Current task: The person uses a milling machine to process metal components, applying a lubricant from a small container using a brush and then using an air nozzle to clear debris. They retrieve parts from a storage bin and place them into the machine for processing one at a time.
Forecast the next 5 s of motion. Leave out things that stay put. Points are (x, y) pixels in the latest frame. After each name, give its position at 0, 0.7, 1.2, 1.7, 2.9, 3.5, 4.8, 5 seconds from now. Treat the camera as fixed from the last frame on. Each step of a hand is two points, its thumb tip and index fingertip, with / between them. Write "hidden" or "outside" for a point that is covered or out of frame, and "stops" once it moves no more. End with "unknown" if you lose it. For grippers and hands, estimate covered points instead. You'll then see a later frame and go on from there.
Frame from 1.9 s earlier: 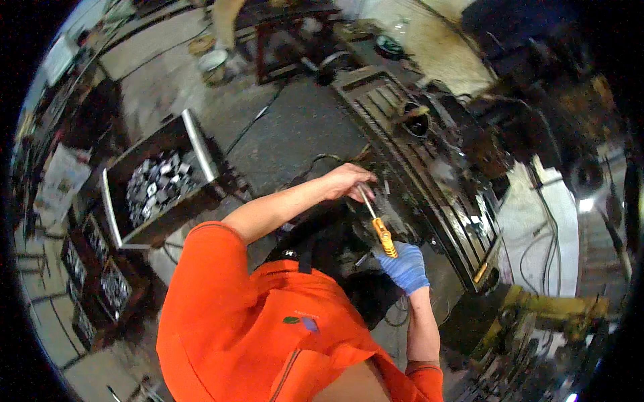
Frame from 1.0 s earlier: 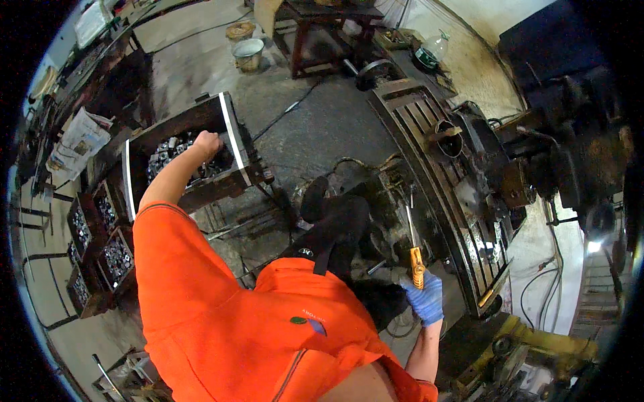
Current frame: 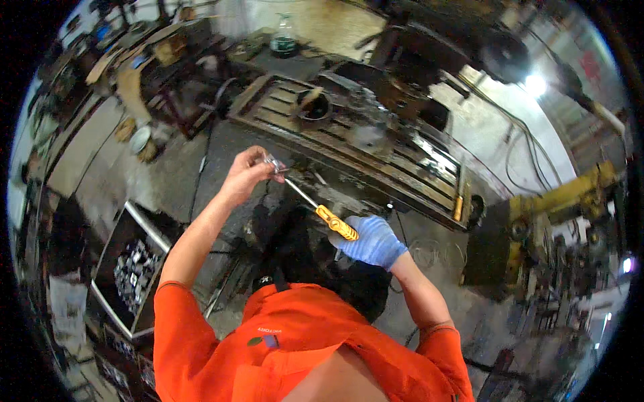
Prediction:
yellow-handled metal tool: (326, 214) (399, 199) (394, 203) stops
long machine feed lever: (588, 104) (588, 104) (588, 104) (583, 125) (536, 154) (528, 155) (547, 160) (558, 157)
small metal block: (275, 164) (378, 131) (384, 120) (376, 119) (387, 122) stops
left hand: (271, 161)/(269, 159) (368, 135)/(370, 130) (378, 126)/(372, 121) (378, 128)/(370, 120) (359, 134)/(360, 119) (155, 172)/(153, 162) (165, 241)/(165, 238) (161, 249)/(162, 246)
right hand: (335, 239)/(351, 234) (391, 207)/(397, 204) (434, 216)/(437, 214) (616, 161)/(607, 142) (554, 201)/(544, 193) (538, 202)/(529, 200) (556, 193)/(554, 180) (570, 195)/(569, 176)

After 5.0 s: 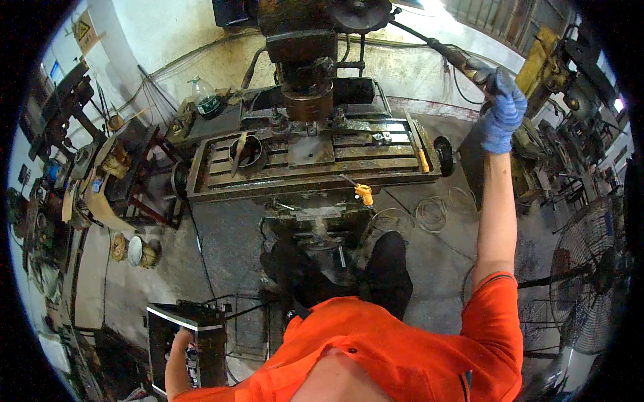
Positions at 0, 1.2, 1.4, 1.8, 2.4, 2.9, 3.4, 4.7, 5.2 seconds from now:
yellow-handled metal tool: (361, 191) (361, 191) (370, 187) (384, 158) (332, 157) (369, 161) (358, 190) stops
long machine feed lever: (456, 58) outside outside outside outside outside outside (416, 47) (411, 59)
small metal block: hidden (156, 327) (151, 295) (182, 227) (235, 210) (300, 141) (306, 128) stops
left hand: (198, 333)/(198, 330) (155, 328)/(155, 321) (148, 294)/(149, 288) (188, 230)/(187, 221) (249, 210)/(246, 204) (300, 149)/(301, 139) (307, 142)/(305, 135) (310, 136)/(299, 134) (309, 135)/(300, 136)
right hand: (502, 83)/(491, 66) (375, 202)/(372, 199) (364, 199)/(367, 200) (379, 182)/(388, 172) (343, 175)/(357, 174) (372, 179)/(377, 178) (374, 200)/(378, 192) (506, 79)/(492, 83) (498, 95)/(480, 98)

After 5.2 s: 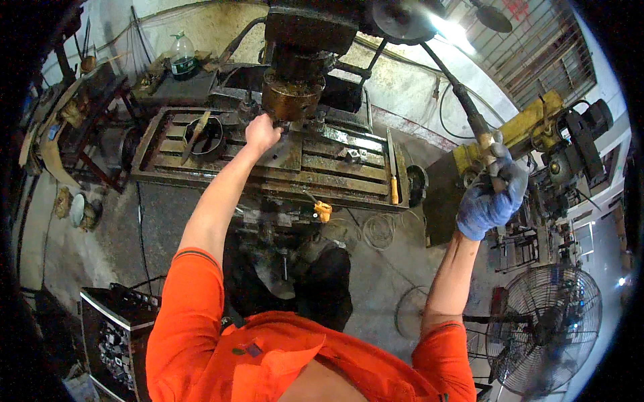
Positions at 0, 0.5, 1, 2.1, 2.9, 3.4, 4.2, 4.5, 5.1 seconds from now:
yellow-handled metal tool: (321, 208) (321, 208) (321, 208) (321, 208) (321, 208) (321, 208) (322, 203) (343, 194) (299, 157)
long machine feed lever: (476, 121) (476, 132) (464, 130) (479, 132) (523, 91) hidden hidden (538, 48) (538, 48)
small metal block: hidden hidden hidden hidden hidden hidden (106, 253) (126, 237) (149, 237)
left hand: (279, 130)/(269, 128) (258, 146)/(259, 133) (205, 175)/(206, 161) (101, 321)/(101, 321) (128, 316)/(126, 312) (124, 325)/(122, 318) (100, 258)/(102, 243) (115, 239)/(120, 232) (145, 236)/(148, 227)
right hand: (517, 173)/(495, 165) (511, 176)/(489, 175) (483, 178)/(471, 181) (504, 175)/(488, 164) (559, 116)/(558, 105) unknown

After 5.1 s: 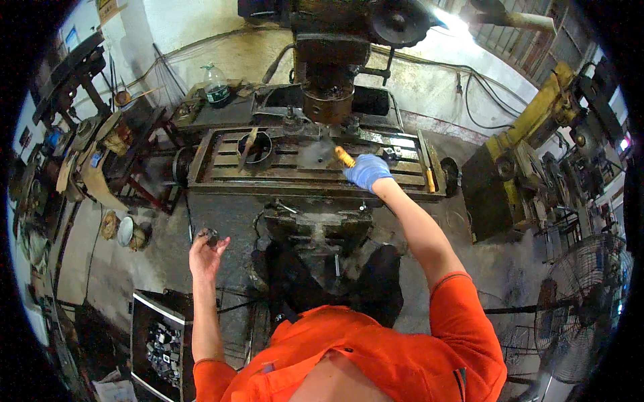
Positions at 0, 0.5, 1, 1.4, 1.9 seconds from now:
yellow-handled metal tool: (341, 154) (337, 233) (368, 178) (366, 201) (365, 201)
small metal block: (209, 237) (278, 217) (307, 157) (315, 142) (322, 133)
left hand: (206, 236)/(208, 228) (271, 213)/(277, 211) (307, 158)/(305, 156) (314, 149)/(314, 142) (320, 140)/(312, 134)
right hand: (348, 172)/(359, 172) (358, 252)/(370, 245) (372, 198)/(373, 192) (370, 212)/(376, 205) (430, 188)/(430, 182)

